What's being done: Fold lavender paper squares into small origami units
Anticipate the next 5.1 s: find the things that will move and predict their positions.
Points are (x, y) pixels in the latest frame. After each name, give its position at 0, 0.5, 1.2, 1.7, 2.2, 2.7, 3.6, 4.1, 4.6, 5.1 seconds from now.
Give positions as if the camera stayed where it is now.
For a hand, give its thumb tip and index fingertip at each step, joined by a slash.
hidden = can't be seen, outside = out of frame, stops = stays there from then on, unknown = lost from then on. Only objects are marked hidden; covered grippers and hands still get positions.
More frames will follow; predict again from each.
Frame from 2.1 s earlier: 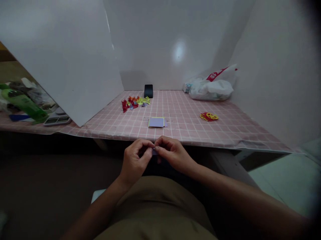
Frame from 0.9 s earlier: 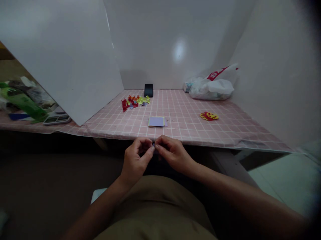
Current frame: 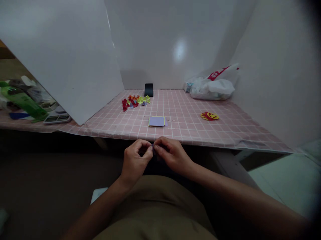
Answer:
right hand: (155, 147)/(155, 152) (154, 146)/(156, 149) (153, 149)/(154, 153) (154, 145)/(157, 148) (155, 145)/(157, 144) (156, 145)/(156, 145) (157, 146)/(154, 148) (156, 147)/(154, 150) (156, 147)/(155, 149) (157, 145)/(157, 147)

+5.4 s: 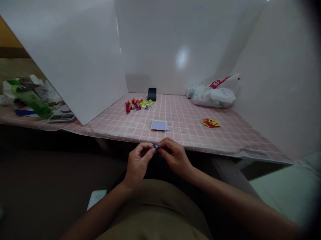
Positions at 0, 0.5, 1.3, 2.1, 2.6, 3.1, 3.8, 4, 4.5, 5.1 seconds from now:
left hand: (156, 149)/(154, 149) (153, 148)/(154, 148) (155, 149)/(155, 152) (154, 150)/(155, 148) (153, 149)/(155, 150) (149, 146)/(149, 148) (154, 151)/(153, 149) stops

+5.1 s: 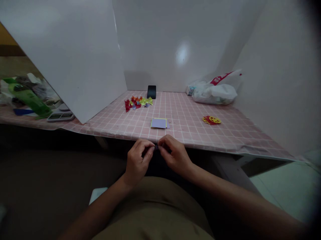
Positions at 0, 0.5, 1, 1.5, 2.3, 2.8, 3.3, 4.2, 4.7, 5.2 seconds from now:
right hand: (161, 147)/(160, 149) (160, 147)/(159, 151) (160, 147)/(159, 149) (161, 147)/(159, 149) (161, 147)/(159, 149) (162, 146)/(160, 148) (162, 147)/(160, 148) (160, 147)/(157, 149) (159, 155)/(154, 161) (160, 144)/(158, 142)

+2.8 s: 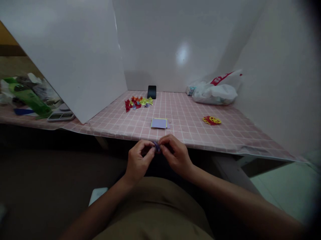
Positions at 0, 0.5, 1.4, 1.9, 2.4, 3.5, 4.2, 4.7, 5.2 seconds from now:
small folded lavender origami paper: (156, 147) (157, 147) (155, 143) (155, 143) (156, 144) (158, 137) stops
left hand: (154, 148)/(156, 148) (155, 148)/(156, 147) (154, 147)/(156, 149) (154, 145)/(155, 147) (153, 143)/(154, 145) (157, 140)/(158, 137) (154, 137)/(156, 138) stops
right hand: (162, 146)/(160, 148) (162, 147)/(160, 148) (160, 147)/(157, 149) (159, 155)/(154, 161) (160, 144)/(158, 142) (161, 138)/(160, 139) (162, 138)/(160, 141) (160, 140)/(159, 142) (160, 140)/(159, 142)

